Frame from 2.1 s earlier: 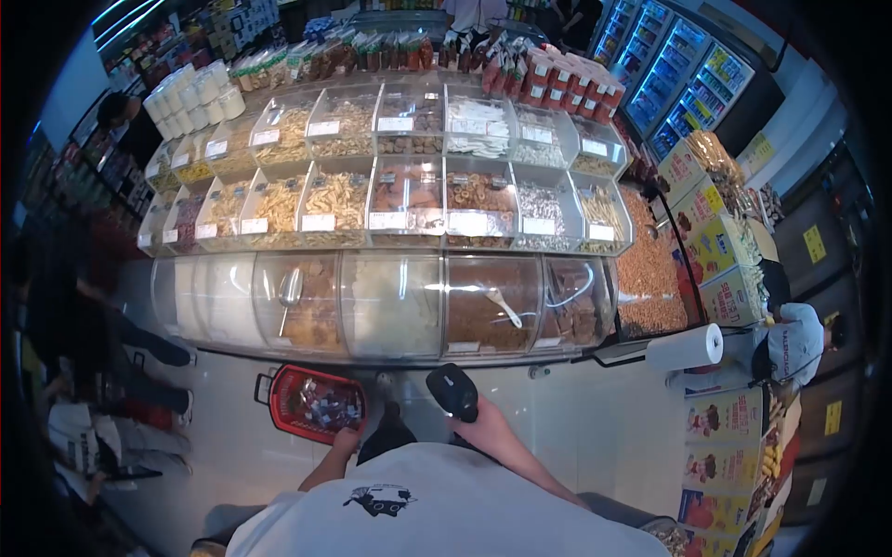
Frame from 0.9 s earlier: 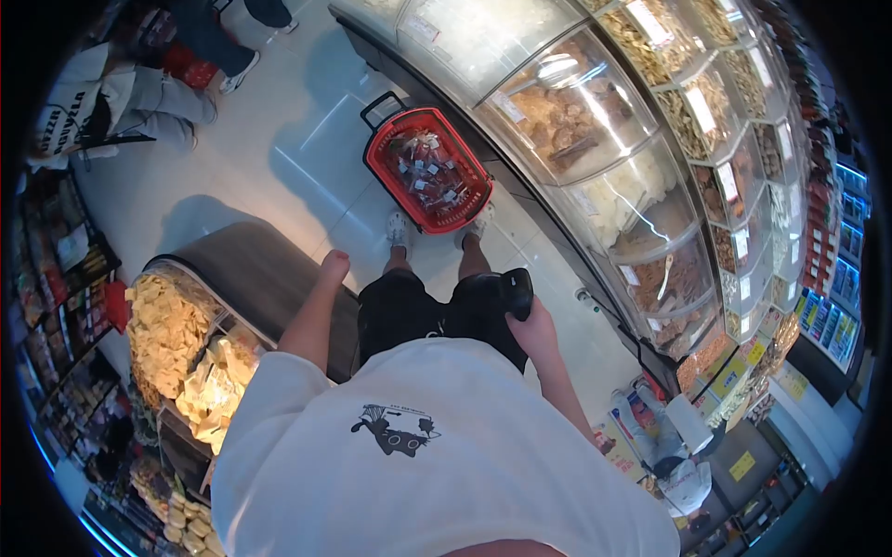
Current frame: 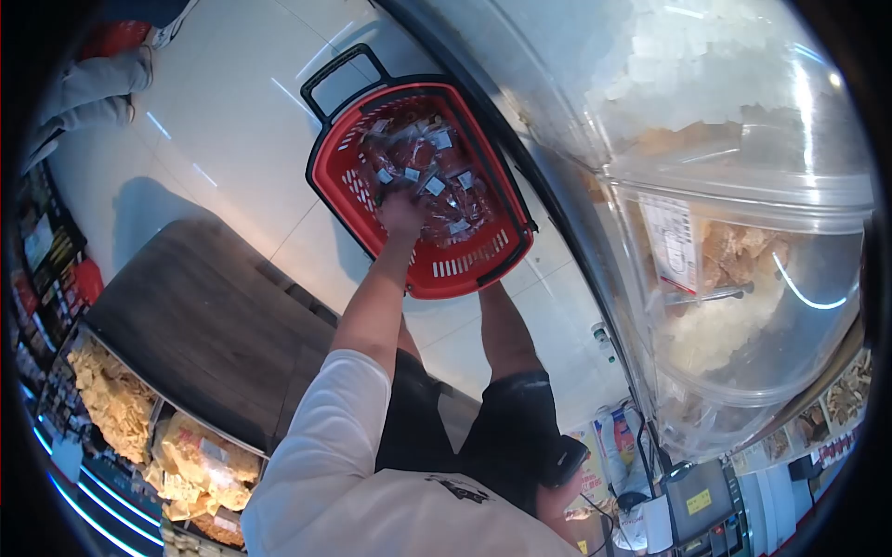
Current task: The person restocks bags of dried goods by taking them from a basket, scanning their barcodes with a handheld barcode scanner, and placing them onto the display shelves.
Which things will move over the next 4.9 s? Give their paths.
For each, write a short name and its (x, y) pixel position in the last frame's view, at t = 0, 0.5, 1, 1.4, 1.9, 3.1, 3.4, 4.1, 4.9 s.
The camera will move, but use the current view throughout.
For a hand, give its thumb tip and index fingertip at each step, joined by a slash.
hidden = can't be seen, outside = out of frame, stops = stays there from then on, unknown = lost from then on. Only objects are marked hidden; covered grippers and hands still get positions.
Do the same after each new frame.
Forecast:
black handheld barcode scanner: (566, 460) (535, 464) (499, 477) (547, 516) outside hidden hidden hidden (785, 518)
left hand: (426, 199)/(411, 186) (410, 237)/(411, 229) outside unknown
right hand: (549, 466)/(566, 455) (523, 483)/(535, 479) (488, 492)/(510, 478) (525, 527)/(542, 513) outside unknown

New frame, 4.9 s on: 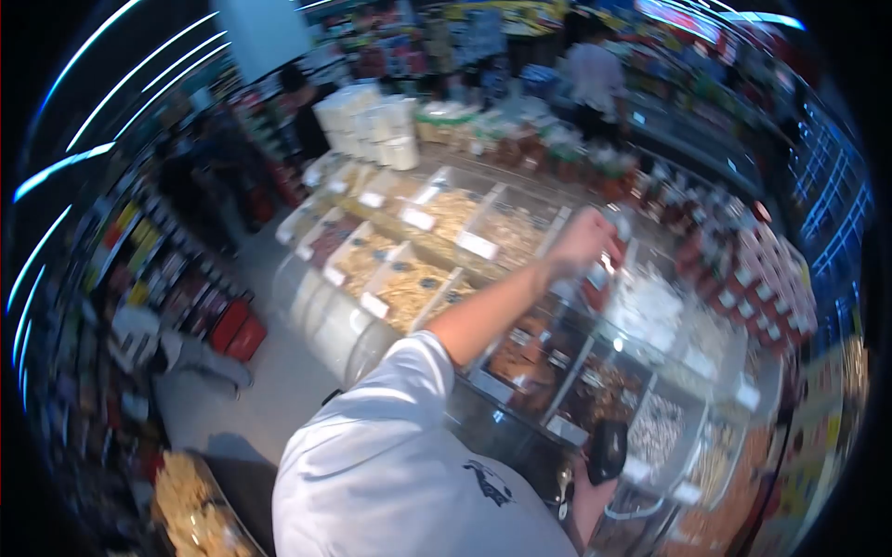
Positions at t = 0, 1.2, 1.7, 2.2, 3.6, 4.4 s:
black handheld barcode scanner: (608, 450) (622, 469) (622, 475) (627, 469) (457, 452) (518, 482)
clear bag of red dried goods: (613, 245) (677, 242) (682, 252) stops
clear bag of red dried goods: (591, 288) (661, 297) (665, 305) (599, 391) (434, 381) (523, 370)
left hand: (611, 227)/(606, 231) (683, 250)/(674, 248) (688, 268)/(677, 264) (640, 342)/(628, 338) (425, 378)/(443, 363) (514, 359)/(535, 364)
right hand: (578, 460)/(591, 448) (595, 476)/(607, 470) (596, 481)/(607, 475) (597, 473)/(621, 457) (429, 467)/(453, 451) (486, 490)/(509, 480)

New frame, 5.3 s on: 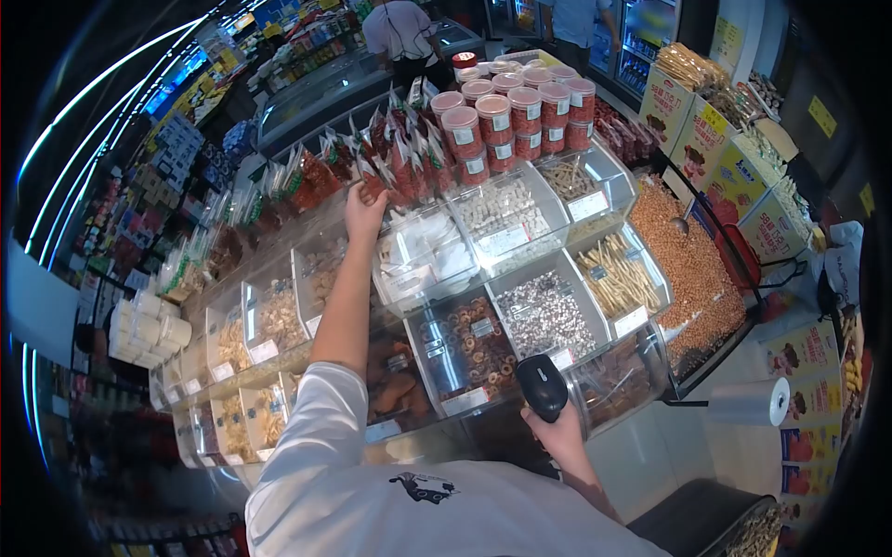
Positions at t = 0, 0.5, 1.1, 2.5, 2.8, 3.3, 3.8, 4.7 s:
black handheld barcode scanner: (541, 386) (519, 387) (514, 407) (523, 520) (530, 521) (541, 522) outside outside
left hand: (383, 195)/(365, 183) (387, 204)/(368, 182) (373, 204)/(355, 192) outside outside outside outside outside
right hand: (525, 415)/(532, 403) (504, 416)/(511, 403) (499, 439)/(507, 421) (526, 538)/(531, 524) (570, 551)/(575, 544) (543, 536)/(549, 527) outside outside

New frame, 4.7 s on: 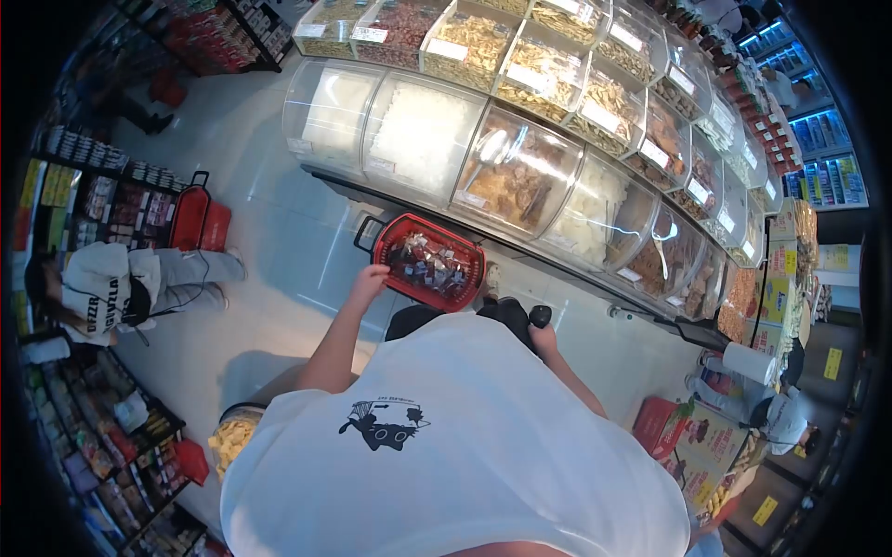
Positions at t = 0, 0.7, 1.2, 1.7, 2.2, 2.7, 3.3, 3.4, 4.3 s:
black handheld barcode scanner: (539, 317) (582, 309) (575, 297) (564, 323) (571, 330) (560, 321) (560, 324) (556, 323) (558, 334)
left hand: (382, 277)/(388, 269) (689, 338)/(716, 332) (445, 240)/(441, 224) (451, 295)/(449, 293) (454, 257)/(443, 263) (424, 256)/(417, 259) (442, 271)/(433, 264) (443, 275)/(434, 269) (452, 284)/(446, 280)
right hand: (531, 326)/(537, 324) (582, 326)/(583, 320) (577, 310)/(580, 304) (561, 336)/(565, 326) (564, 342)/(571, 331) (554, 333)/(560, 323) (554, 337)/(559, 326) (552, 335)/(557, 325) (552, 346)/(557, 337)

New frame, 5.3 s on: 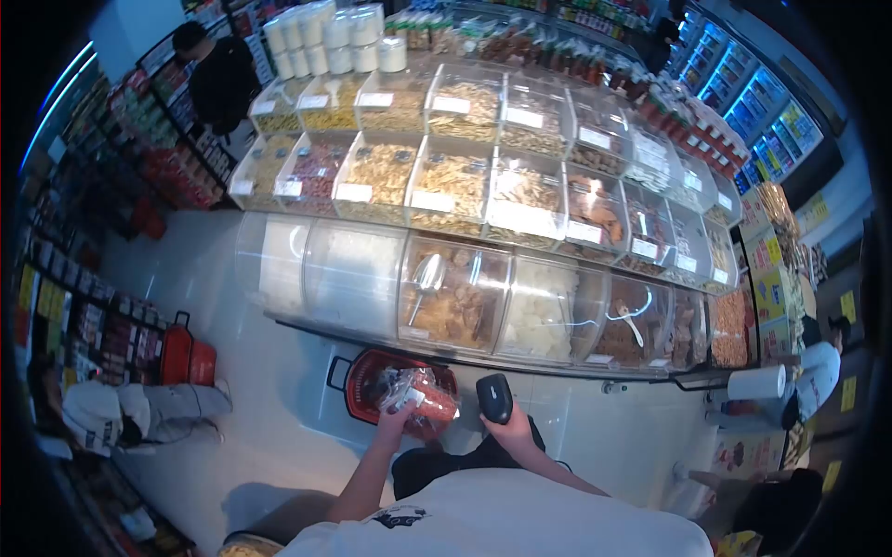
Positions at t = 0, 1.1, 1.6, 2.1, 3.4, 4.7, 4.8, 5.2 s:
black handheld barcode scanner: (493, 398) (721, 299) (698, 241) (693, 233) (691, 232) (714, 219) (715, 220) (729, 240)
clear bag of red dried goods: (433, 402) (718, 285) (680, 210) (675, 198) (689, 192) (708, 227) (701, 233) (663, 134)
clear bag of dark red dried goods: (415, 383) (640, 273) (603, 194) (613, 172) (653, 189) (657, 281) (670, 275) (656, 165)
clear bag of red dried goods: (418, 421) (636, 318) (595, 236) (607, 227) (637, 227) (624, 259) (638, 255) (623, 174)
left hand: (413, 404)/(413, 396) (628, 283)/(631, 280) (589, 196)/(594, 198) (608, 186)/(613, 186) (658, 204)/(639, 191) (660, 263)/(650, 251) (675, 259)/(666, 250) (650, 148)/(642, 156)
right hand: (483, 418)/(492, 402) (714, 310)/(711, 305) (679, 254)/(682, 237) (672, 239)/(679, 226) (683, 251)/(688, 233) (701, 232)/(703, 224) (703, 232)/(704, 224) (715, 243)/(717, 233)

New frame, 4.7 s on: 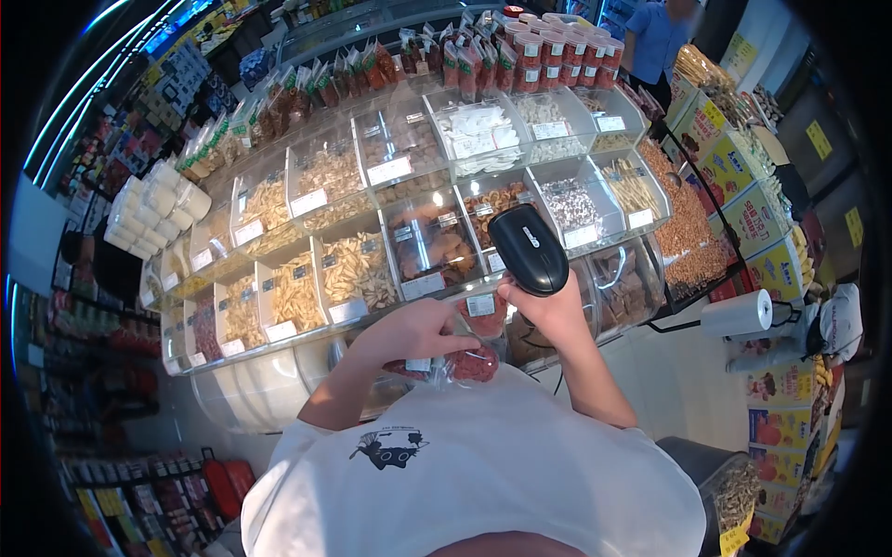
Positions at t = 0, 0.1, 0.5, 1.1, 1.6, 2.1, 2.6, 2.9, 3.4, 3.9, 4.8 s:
black handheld barcode scanner: (527, 249) (530, 249) (588, 239) (620, 265) (604, 253) (526, 263) (529, 267) (557, 265) (500, 304) (501, 306) (545, 267)
clear bag of red dried goods: (482, 312) (486, 311) (427, 143) (445, 77) (448, 76) hidden hidden hidden hidden hidden hidden
clear bag of dark red dried goods: (472, 363) (485, 354) (451, 178) (458, 101) (457, 111) (474, 303) (478, 302) (492, 280) (452, 292) (430, 229) (419, 78)
clear bag of red dried goods: (410, 368) (422, 361) (403, 229) (429, 129) (426, 138) (434, 345) (414, 369) (401, 367) (408, 351) (404, 292) (399, 107)
left hand: (465, 346)/(460, 321) (483, 335)/(481, 312) (428, 166)/(428, 178) (448, 86)/(431, 94) (453, 96)/(434, 106) (461, 289)/(470, 297) (432, 320)/(450, 345) (428, 313)/(447, 299) (427, 288)/(429, 295) (395, 231)/(407, 235) (402, 58)/(399, 71)
right hand: (502, 291)/(508, 269) (505, 289)/(510, 268) (559, 263)/(562, 241) (599, 277)/(604, 270) (583, 268)/(587, 262) (510, 281)/(512, 277) (502, 293)/(511, 274) (530, 289)/(538, 268) (496, 338)/(501, 309) (497, 339)/(501, 314) (535, 292)/(540, 287)

